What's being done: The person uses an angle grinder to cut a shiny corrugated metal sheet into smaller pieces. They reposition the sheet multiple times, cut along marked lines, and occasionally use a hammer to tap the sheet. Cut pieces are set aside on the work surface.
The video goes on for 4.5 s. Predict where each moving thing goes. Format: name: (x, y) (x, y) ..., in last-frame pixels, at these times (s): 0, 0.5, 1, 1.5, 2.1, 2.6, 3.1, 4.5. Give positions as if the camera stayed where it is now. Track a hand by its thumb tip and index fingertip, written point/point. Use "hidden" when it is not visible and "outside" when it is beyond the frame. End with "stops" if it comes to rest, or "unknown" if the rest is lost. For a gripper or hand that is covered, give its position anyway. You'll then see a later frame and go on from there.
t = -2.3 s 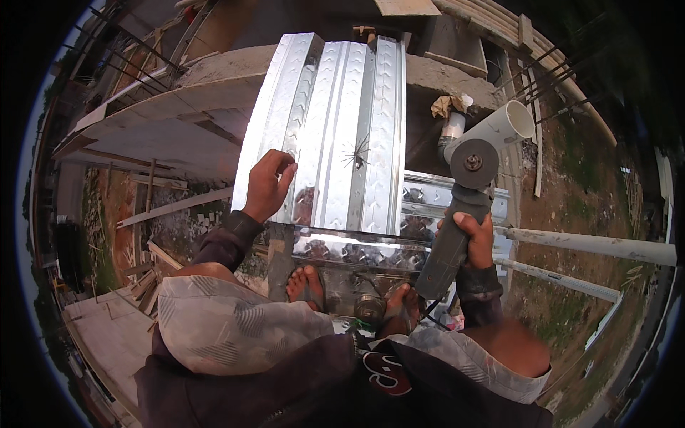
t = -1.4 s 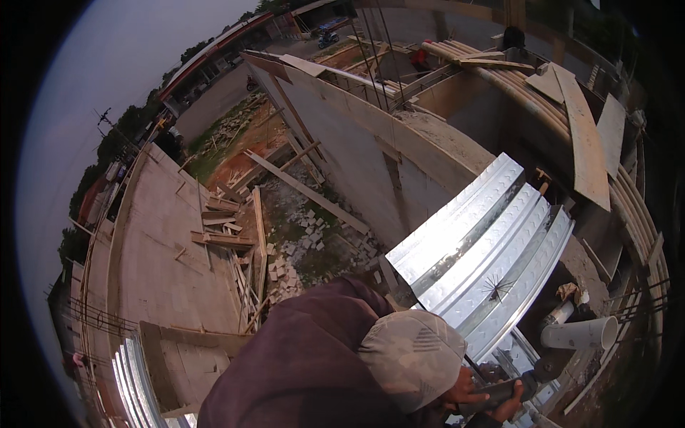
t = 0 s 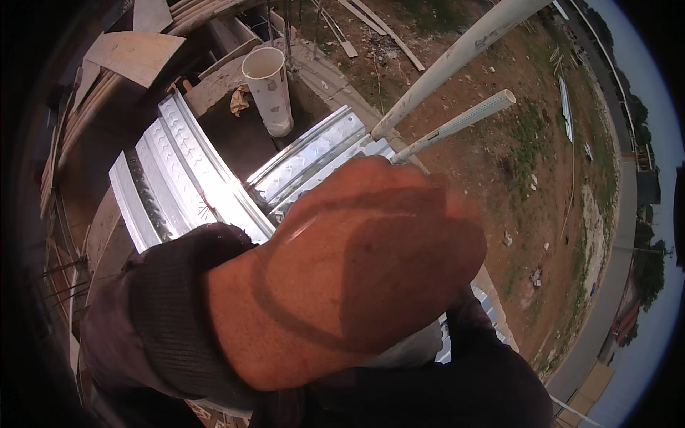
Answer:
dark gray angle grinder: hidden (436, 232) (471, 305) (457, 290) hidden hidden hidden hidden
shiny corrugated metal sheet with star-shaped cut: (180, 182) (180, 182) (180, 182) (180, 182) (180, 182) (193, 207) (172, 218) (156, 189)
wooden-handled hatchet hammer: hidden (365, 198) (365, 198) (365, 198) (365, 198) (360, 189) (373, 177) (147, 263)
left hand: (386, 256)/(418, 226) (424, 236)/(463, 217) (269, 178)/(271, 148) (184, 205)/(181, 187) (150, 260)/(140, 256) (154, 260)/(159, 257) (127, 248)/(119, 233) (97, 231)/(100, 219)
right hand: (415, 230)/(423, 223) (423, 226)/(432, 219) (460, 304)/(472, 307) (444, 290)/(455, 296) (450, 272)/(468, 264) (377, 211)/(387, 196) (377, 188)/(380, 176) (180, 237)/(157, 237)

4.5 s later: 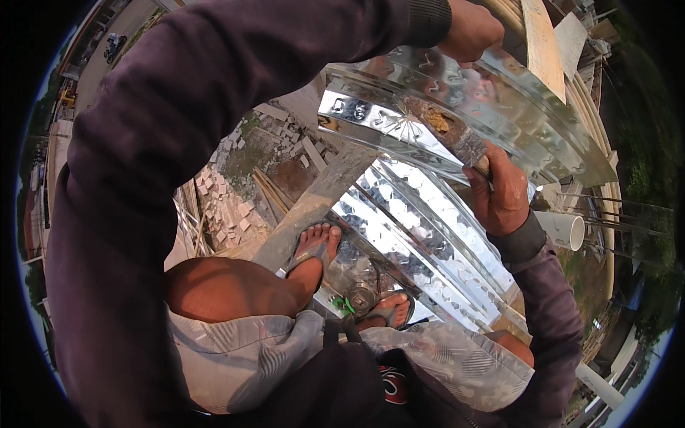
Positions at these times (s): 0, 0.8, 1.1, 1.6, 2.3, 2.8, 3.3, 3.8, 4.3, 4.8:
shiny corrugated metal sheet with star-shaped cut: (466, 107) (459, 122) (460, 112) (463, 124) (475, 124) (471, 122) (471, 123) (471, 114) (469, 117) (473, 125)
wooden-handled hatchet hammer: (460, 141) (420, 132) (443, 128) (428, 142) (428, 125) (445, 143) (441, 144) (457, 160) (436, 140) (437, 156)
left hand: (468, 48)/(473, 52) (447, 52)/(457, 50) (458, 55)/(463, 53) (459, 61)/(465, 58) (476, 87)/(468, 70) (471, 68)/(474, 68) (471, 66)/(472, 69) (467, 53)/(469, 55) (478, 59)/(472, 57) (472, 65)/(481, 66)
right hand: (466, 174)/(472, 147) (429, 150)/(438, 140) (432, 154)/(442, 140) (431, 160)/(442, 149) (442, 156)/(454, 148) (452, 159)/(459, 144) (454, 165)/(463, 150) (468, 191)/(475, 172) (453, 159)/(458, 152) (452, 178)/(461, 167)

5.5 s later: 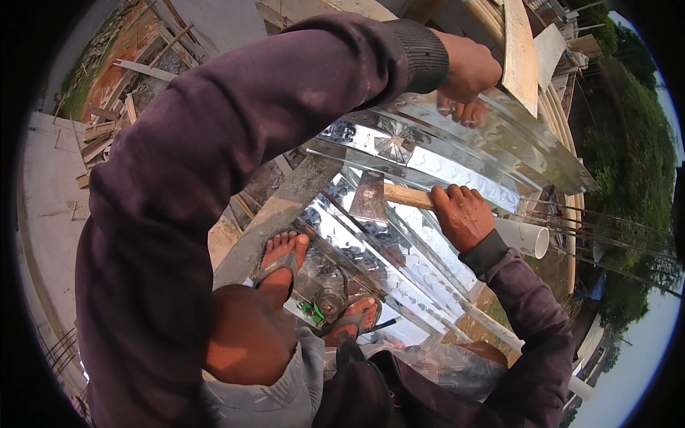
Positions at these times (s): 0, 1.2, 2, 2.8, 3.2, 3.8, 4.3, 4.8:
shiny corrugated metal sheet with star-shaped cut: (449, 139) (413, 48) (406, 59) (392, 50) (393, 33) (418, 37) outside outside
wooden-handled hatchet hammer: (405, 197) (439, 136) (422, 144) (454, 167) (447, 164) (477, 116) (565, 114) (571, 80)
left hand: (459, 84)/(465, 86) (333, 76)/(331, 67) (339, 121)/(336, 114) (320, 121)/(314, 116) (319, 118)/(306, 115) (330, 129)/(326, 121) (306, 96)/(303, 90) (368, 101)/(384, 75)
right hand: (439, 202)/(440, 194) (417, 157)/(425, 156) (386, 150)/(396, 154) (415, 149)/(412, 153) (415, 143)/(414, 147) (459, 109)/(457, 112) (544, 91)/(535, 94) (519, 48)/(525, 66)

